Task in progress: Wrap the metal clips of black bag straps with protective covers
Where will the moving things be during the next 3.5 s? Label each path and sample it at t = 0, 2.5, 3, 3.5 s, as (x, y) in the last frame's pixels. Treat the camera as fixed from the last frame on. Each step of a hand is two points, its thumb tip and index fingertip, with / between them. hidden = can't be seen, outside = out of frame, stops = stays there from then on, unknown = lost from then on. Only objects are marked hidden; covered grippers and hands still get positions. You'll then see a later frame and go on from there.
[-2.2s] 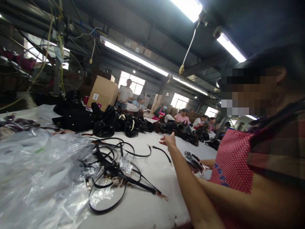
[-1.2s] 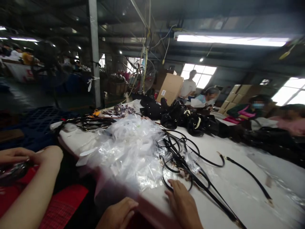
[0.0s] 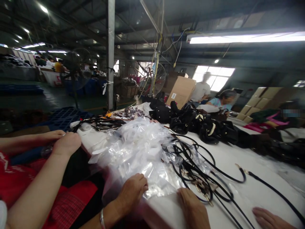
long clear plastic sleeve: (160, 188) outside (151, 215) (174, 216)
left hand: (146, 185)/(146, 189) (142, 184)/(135, 190) (133, 181)/(127, 186) unknown
right hand: (184, 197)/(179, 198) outside outside (203, 226)/outside

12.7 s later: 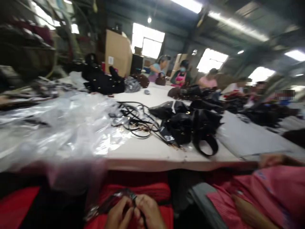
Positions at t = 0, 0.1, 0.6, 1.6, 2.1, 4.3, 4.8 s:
black bag strap with metal clips: (133, 200) (129, 196) (129, 191) (130, 199) (127, 195) hidden hidden
long clear plastic sleeve: (112, 201) (107, 202) (107, 194) (116, 192) (120, 188) hidden hidden
left hand: (136, 205)/(134, 212) (128, 206)/(128, 213) (127, 194)/(128, 198) (125, 198)/(129, 203) (124, 205)/(129, 206) unknown
right hand: (137, 196)/(132, 207) (134, 195)/(130, 205) (133, 189)/(128, 196) (133, 200)/(132, 205) (129, 195)/(131, 199) unknown

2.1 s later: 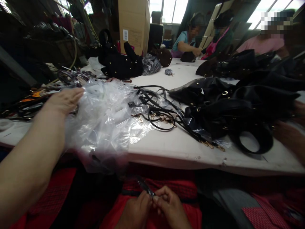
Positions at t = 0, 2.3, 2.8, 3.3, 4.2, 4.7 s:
black bag strap with metal clips: (151, 193) hidden hidden hidden (156, 220) (164, 217)
long clear plastic sleeve: (144, 184) hidden hidden hidden (149, 217) (162, 215)

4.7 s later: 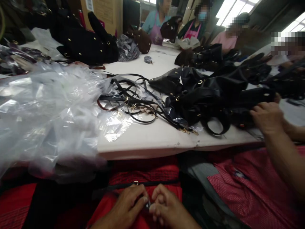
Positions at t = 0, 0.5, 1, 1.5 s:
black bag strap with metal clips: (148, 205) (148, 206) (134, 198) (128, 200)
long clear plastic sleeve: (145, 205) (145, 206) (128, 195) (116, 191)
left hand: (147, 197)/(146, 207) (148, 199)/(148, 201) (127, 201)/(129, 192) (123, 202)/(126, 207)
right hand: (149, 211)/(150, 202) (149, 216)/(148, 210) (136, 201)/(137, 201) (133, 202)/(130, 205)

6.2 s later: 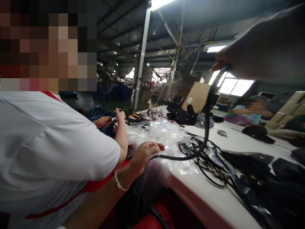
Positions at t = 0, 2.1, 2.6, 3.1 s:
black bag strap with metal clips: (203, 146) hidden hidden (187, 139)
long clear plastic sleeve: (141, 178) hidden hidden (194, 121)

